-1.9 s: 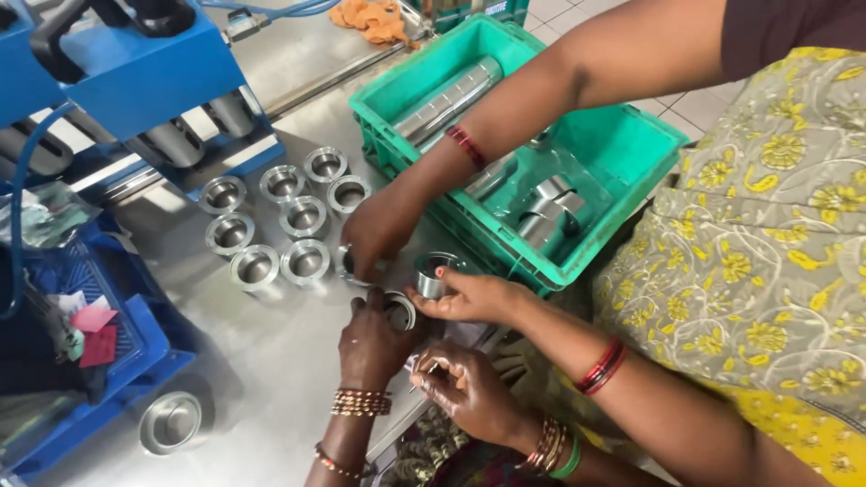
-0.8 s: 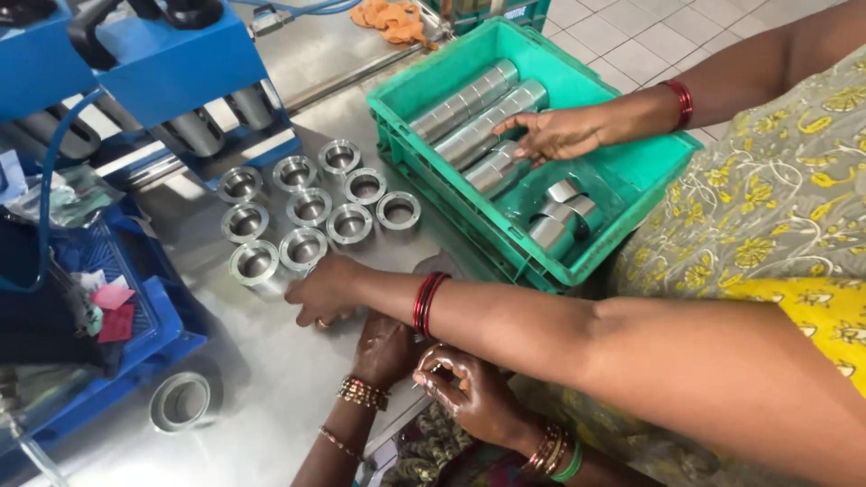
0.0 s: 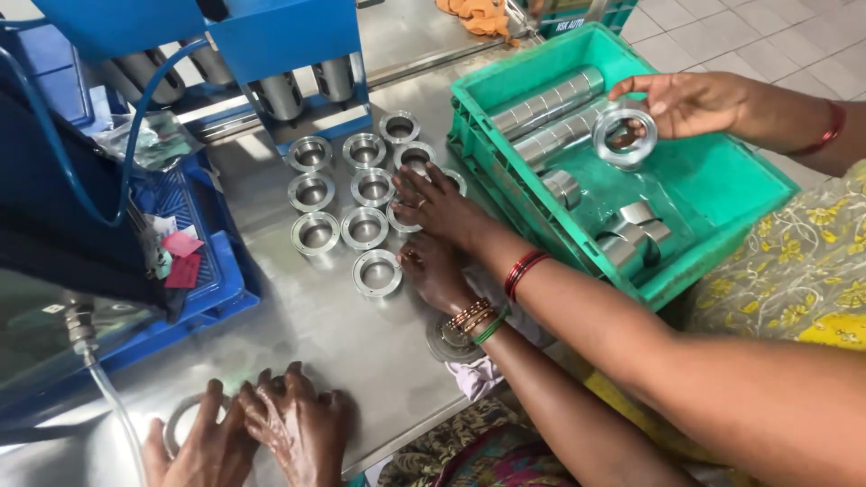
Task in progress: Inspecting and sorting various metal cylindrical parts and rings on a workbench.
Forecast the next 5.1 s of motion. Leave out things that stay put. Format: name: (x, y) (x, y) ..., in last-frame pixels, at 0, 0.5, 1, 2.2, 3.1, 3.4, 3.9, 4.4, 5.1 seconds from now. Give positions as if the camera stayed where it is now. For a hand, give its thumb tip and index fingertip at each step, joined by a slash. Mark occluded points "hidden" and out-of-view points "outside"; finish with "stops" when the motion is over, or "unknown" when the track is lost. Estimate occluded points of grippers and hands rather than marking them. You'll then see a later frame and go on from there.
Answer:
shiny flanged metal ring: (314, 393) (272, 411) stops
shiny flanged metal ring: (377, 273) (377, 273) (377, 273) (410, 318) (409, 322) (341, 354) (283, 364) stops
shiny flanged metal ring: hidden hidden hidden (421, 254) (421, 254) (421, 254) (421, 254) (421, 254) (377, 326)
left hand: (332, 394)/(290, 366) (343, 328)/(319, 315) (353, 314)/(339, 305) (441, 333)/(399, 303) (437, 338)/(398, 295) (371, 356)/(316, 331) (366, 325)/(334, 303) (435, 303)/(427, 271) (372, 309)/(376, 320)
right hand: (399, 258)/(403, 261) (370, 283)/(371, 280) (368, 263)/(375, 262) (451, 272)/(449, 274) (444, 254)/(452, 252) (432, 260)/(441, 263) (434, 229)/(443, 229) (412, 246)/(415, 244) (434, 278)/(436, 281)

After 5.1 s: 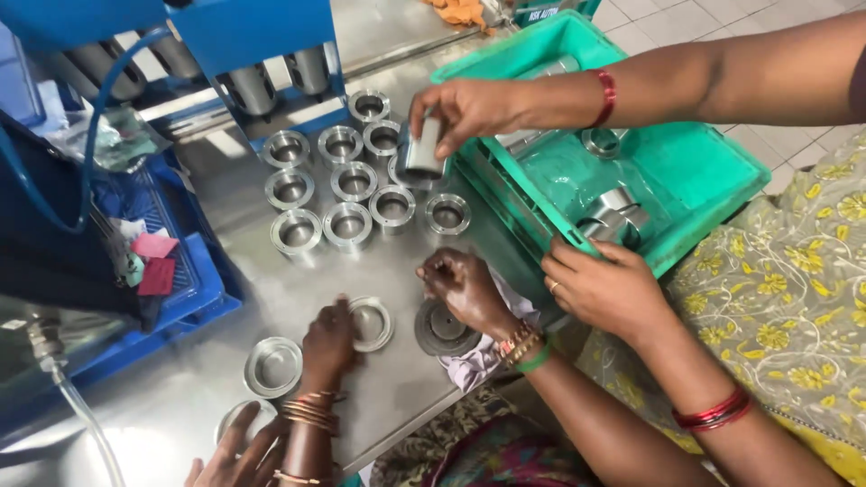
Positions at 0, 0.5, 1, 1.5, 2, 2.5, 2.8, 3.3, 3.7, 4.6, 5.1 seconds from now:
small metal gauge pin: (433, 272) (473, 300) (486, 300) (474, 295) (476, 282) (474, 277) hidden hidden hidden hidden hidden
shiny flanged metal ring: (365, 323) (433, 322) (444, 313) (447, 324) (453, 328) (427, 317) (329, 341) (228, 386) stops
shiny flanged metal ring: hidden hidden hidden (362, 268) (362, 268) (362, 268) (362, 268) (362, 268) (362, 268) (318, 315) (319, 315)
left hand: (360, 306)/(365, 317) (456, 342)/(411, 300) (447, 355)/(459, 283) (454, 360)/(441, 288) (446, 353)/(446, 284) (442, 354)/(428, 288) (360, 354)/(317, 321) (313, 326)/(263, 307) (377, 317)/(360, 281) (343, 360)/(330, 318) (344, 350)/(329, 318)
right hand: (421, 272)/(423, 275) (466, 300)/(466, 304) (482, 301)/(484, 305) (469, 294)/(471, 296) (470, 282)/(473, 286) (464, 278)/(466, 283) (377, 272)/(386, 275) (357, 283)/(362, 281) (346, 256)/(354, 253) (293, 310)/(299, 303) (308, 294)/(322, 290)

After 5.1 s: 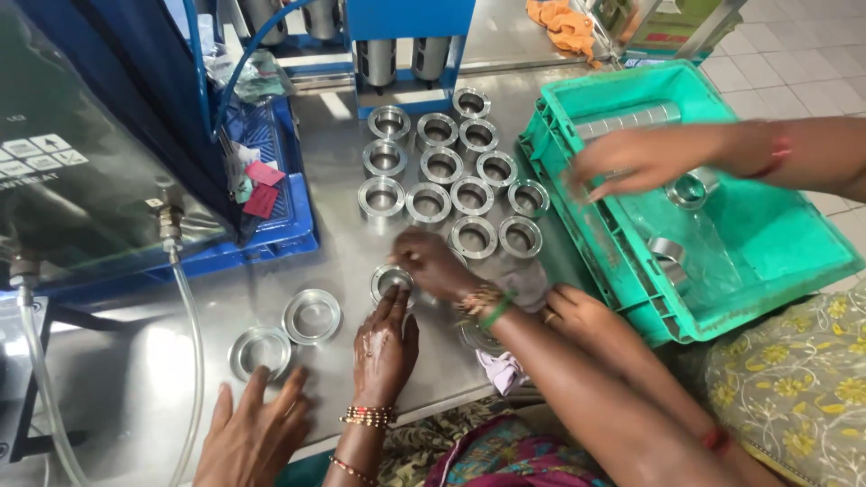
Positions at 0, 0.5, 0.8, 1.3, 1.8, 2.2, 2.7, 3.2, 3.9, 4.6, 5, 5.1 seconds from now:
small metal gauge pin: hidden hidden hidden (512, 260) (566, 292) (531, 279) hidden hidden hidden (503, 279) (511, 296) (518, 301)
shiny flanged metal ring: (392, 284) (397, 284) (396, 285) (396, 342) (516, 320) (498, 318) (349, 344) (284, 351) (295, 346) hidden hidden hidden
shiny flanged metal ring: (470, 252) (470, 252) (470, 252) (470, 252) (470, 252) (470, 252) (470, 252) (470, 252) (438, 278) (389, 328) (381, 329) (402, 333)
left hand: (410, 322)/(404, 288) (412, 317)/(403, 290) (415, 309)/(405, 294) (430, 350)/(378, 319) (530, 337)/(503, 287) (519, 343)/(498, 287) (379, 347)/(335, 314) (355, 326)/(317, 308) (441, 307)/(435, 286) (398, 299)/(381, 306) (428, 343)/(384, 315) (452, 349)/(413, 313)
right hand: (392, 261)/(404, 261) (412, 267)/(414, 259) (410, 267)/(411, 262) (500, 260)/(496, 264) (563, 289)/(557, 293) (518, 277)/(517, 280) (463, 273)/(472, 277) (446, 281)/(450, 280) (449, 248)/(455, 249) (494, 274)/(493, 276) (507, 295)/(507, 299) (512, 300)/(512, 304)

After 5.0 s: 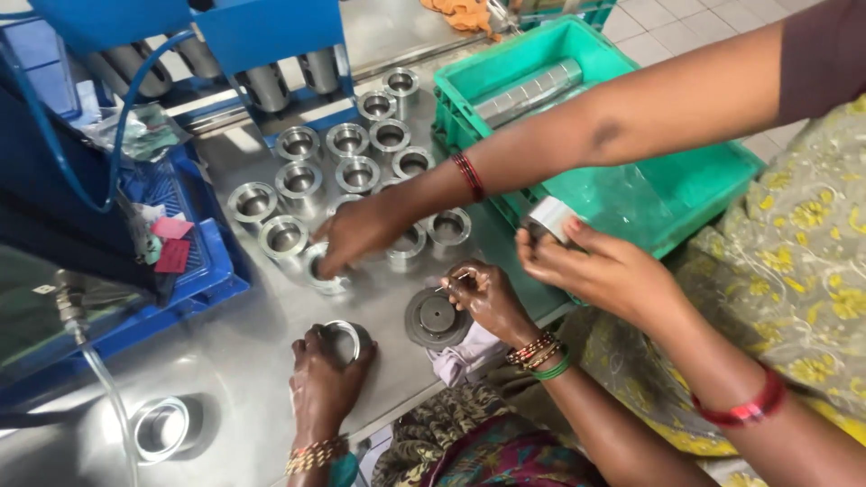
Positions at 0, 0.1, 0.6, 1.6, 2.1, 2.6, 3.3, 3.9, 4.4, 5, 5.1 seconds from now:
small metal gauge pin: (451, 283) (458, 287) (496, 311) (324, 377) (377, 317) (387, 305) hidden hidden hidden hidden (433, 251)
shiny flanged metal ring: (341, 344) (362, 343) (441, 318) (295, 409) (287, 370) (218, 348) (218, 353) (218, 353) (218, 353) hidden hidden
shiny flanged metal ring: hidden hidden hidden hidden (372, 281) (372, 281) (372, 281) (372, 281) (372, 281) (368, 295) (373, 301)
dark round gauge disc: (437, 317) (437, 317) (391, 354) (310, 419) (325, 386) (311, 391) (320, 389) (313, 386) (309, 396) stops
pale lilac cloth: (468, 352) (468, 352) (468, 352) (325, 387) (353, 369) stops
left hand: (375, 349)/(329, 332) (397, 350)/(354, 323) (442, 337)/(441, 281) (331, 409)/(279, 374) (332, 368)/(273, 338) (277, 342)/(198, 343) (331, 374)/(302, 360) (331, 367)/(303, 353) (367, 323)/(354, 306) (388, 302)/(383, 299) (362, 288)/(371, 304)
right hand: (446, 283)/(447, 286) (451, 287)/(453, 290) (484, 311)/(489, 317) (467, 303)/(469, 298) (373, 320)/(374, 321) (384, 304)/(385, 304) (362, 275)/(368, 280) (355, 258)/(366, 259) (389, 269)/(393, 262) (407, 263)/(407, 261) (428, 257)/(425, 255)

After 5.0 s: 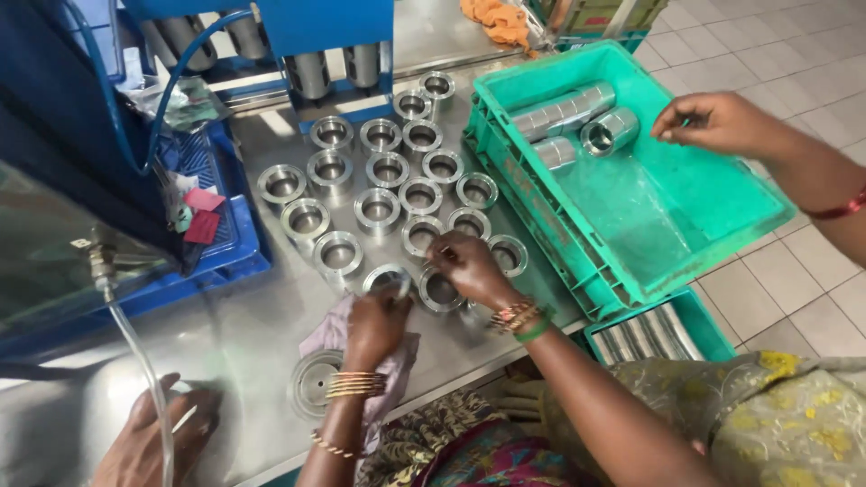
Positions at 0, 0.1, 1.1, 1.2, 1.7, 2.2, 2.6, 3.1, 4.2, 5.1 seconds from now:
small metal gauge pin: hidden (456, 247) (407, 261) (398, 261) hidden hidden hidden hidden (405, 242) hidden
shiny flanged metal ring: (387, 284) (391, 290) (333, 368) (340, 372) (267, 361) (156, 413) (156, 413) (156, 413) hidden hidden
shiny flanged metal ring: (337, 253) (337, 253) (337, 253) (337, 253) (337, 253) (337, 253) (337, 253) (334, 235) (317, 366) (331, 338)
left hand: (406, 293)/(400, 289) (382, 277)/(387, 293) (356, 384)/(321, 333) (357, 403)/(348, 336) (313, 356)/(258, 330) (249, 353)/(211, 341) (322, 283)/(307, 272) (358, 263)/(346, 244) (355, 358)/(289, 354) (360, 340)/(319, 303)
right hand: (430, 257)/(429, 255) (451, 253)/(448, 251) (400, 262)/(400, 264) (386, 260)/(392, 264) (338, 253)/(340, 256) (317, 228)/(329, 227) (329, 226)/(337, 222) (350, 224)/(353, 222) (392, 243)/(397, 248) (380, 268)/(392, 264)

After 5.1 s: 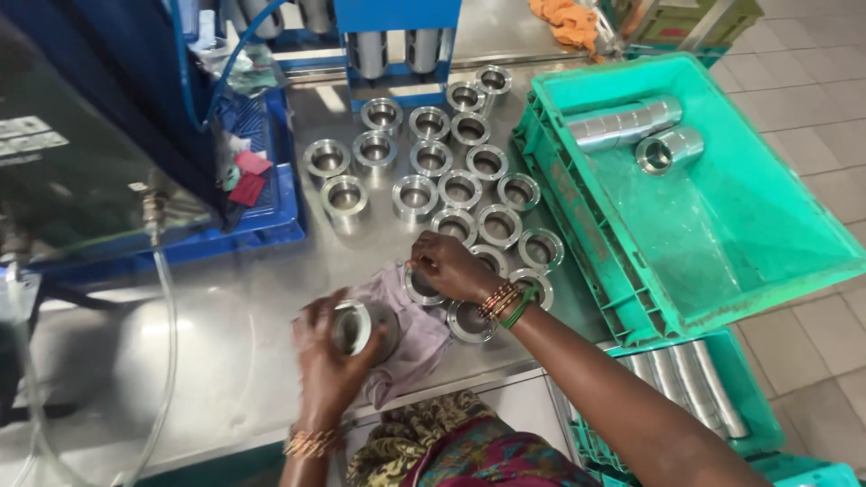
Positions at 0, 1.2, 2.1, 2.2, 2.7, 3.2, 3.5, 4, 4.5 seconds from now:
small metal gauge pin: hidden (443, 259) (466, 230) (463, 234) (455, 240) (437, 231) (440, 218) (445, 198) hidden
shiny flanged metal ring: (350, 327) (39, 382) (39, 382) (39, 382) hidden hidden hidden hidden hidden
shiny flanged metal ring: (425, 281) (425, 281) (364, 251) (366, 251) (362, 321) (356, 328) (353, 321) (354, 324) (227, 354)
left hand: (378, 333)/(343, 291) (395, 324)/(381, 308) (390, 246)/(345, 247) (394, 253)/(341, 244) (388, 326)/(326, 304) (367, 366)/(377, 305) (373, 328)/(333, 294) (379, 338)/(339, 291) (275, 340)/(220, 326)
right hand: (407, 266)/(418, 263) (434, 266)/(439, 264) (452, 233)/(455, 242) (449, 235)/(452, 243) (443, 242)/(447, 244) (431, 234)/(437, 234) (428, 235)/(435, 236) (437, 207)/(448, 211) (442, 215)/(451, 213)

